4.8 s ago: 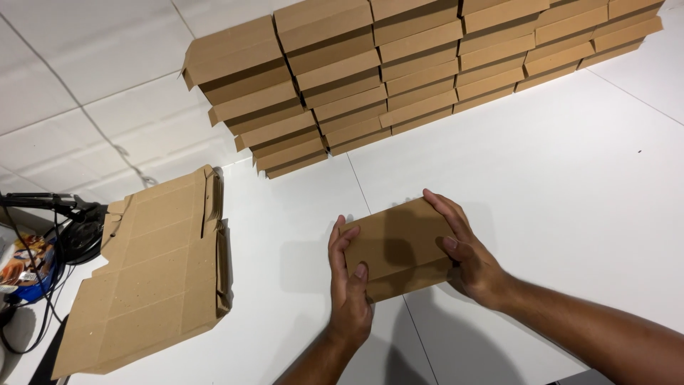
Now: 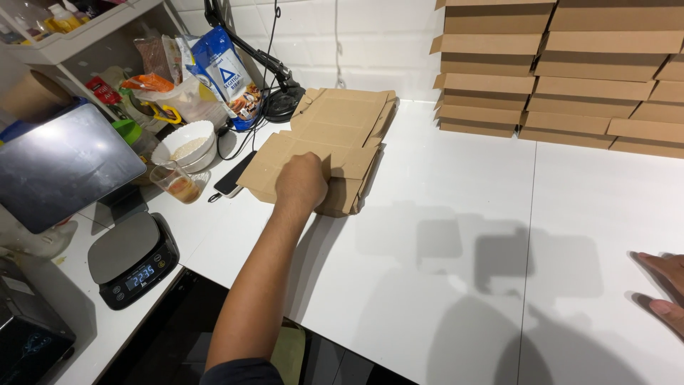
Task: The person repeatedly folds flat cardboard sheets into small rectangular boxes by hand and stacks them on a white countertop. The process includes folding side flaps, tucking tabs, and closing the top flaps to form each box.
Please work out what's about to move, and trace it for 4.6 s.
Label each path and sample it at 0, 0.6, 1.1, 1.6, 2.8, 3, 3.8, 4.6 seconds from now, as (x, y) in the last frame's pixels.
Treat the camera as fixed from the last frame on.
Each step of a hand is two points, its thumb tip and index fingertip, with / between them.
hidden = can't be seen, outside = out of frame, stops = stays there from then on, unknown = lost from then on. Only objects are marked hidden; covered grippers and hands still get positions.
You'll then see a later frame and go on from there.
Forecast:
brown cardboard box blank: (323, 144) (385, 94) outside (615, 273) (564, 265) (567, 266) (557, 249) (558, 245)
left hand: (310, 179)/(312, 176) (325, 93)/(327, 84) (537, 219)/(547, 217) outside (471, 307)/(462, 282) (507, 344)/(520, 293) (477, 210)/(466, 190) (470, 206)/(473, 214)
right hand: (650, 291)/(638, 255) (646, 301)/(645, 248) outside outside (594, 380)/(605, 359) outside/(627, 360) (577, 289)/(564, 288) (637, 352)/(590, 313)

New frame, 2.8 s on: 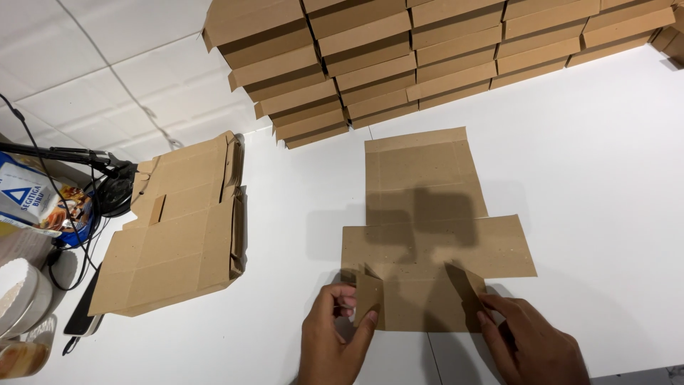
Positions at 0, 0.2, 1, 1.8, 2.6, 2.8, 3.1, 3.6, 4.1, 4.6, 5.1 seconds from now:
brown cardboard box blank: (425, 235) (426, 237) (412, 227) (411, 224) (433, 215) (437, 216) (436, 217) (438, 205) (442, 194) (443, 195) (447, 179)
left hand: (375, 317)/(358, 298) (411, 339)/(398, 289) (337, 227)/(323, 210) (331, 225)/(340, 228) (350, 192)/(365, 188) (352, 195)/(368, 187) (354, 193)/(371, 187) (354, 194)/(370, 186) (425, 278)/(390, 191) (424, 271)/(391, 190) (430, 267)/(391, 190)
right hand: (488, 319)/(487, 296) (495, 321)/(501, 287) (439, 256)/(433, 257) (500, 281)/(456, 271) (450, 288)/(438, 279) (453, 300)/(439, 279) (447, 301)/(440, 274) (431, 262)/(412, 259) (418, 252)/(412, 245) (521, 176)/(550, 173) (480, 177)/(476, 182)

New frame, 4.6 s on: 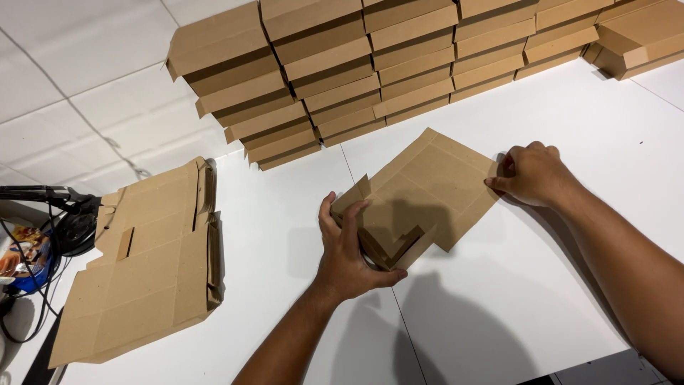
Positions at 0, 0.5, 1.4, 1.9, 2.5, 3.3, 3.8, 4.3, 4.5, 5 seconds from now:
brown cardboard box blank: (417, 203) (419, 188) (371, 223) (375, 224) (382, 215) (395, 215) (392, 207) stops
left hand: (405, 279)/(367, 202) (411, 274)/(367, 202) (376, 253)/(308, 193) (363, 263)/(339, 196) (362, 234)/(340, 204) (383, 249)/(343, 189) (371, 232)/(343, 191) (365, 223)/(341, 195) (365, 225)/(344, 197) (378, 232)/(343, 183)
right hand: (487, 180)/(512, 176) (449, 184)/(446, 189) (418, 267)/(395, 222) (415, 265)/(397, 205) (431, 243)/(422, 185) (420, 230)/(438, 179) (434, 216)/(435, 180) (426, 207)/(422, 195) (422, 209)/(423, 185) (416, 227)/(414, 177)

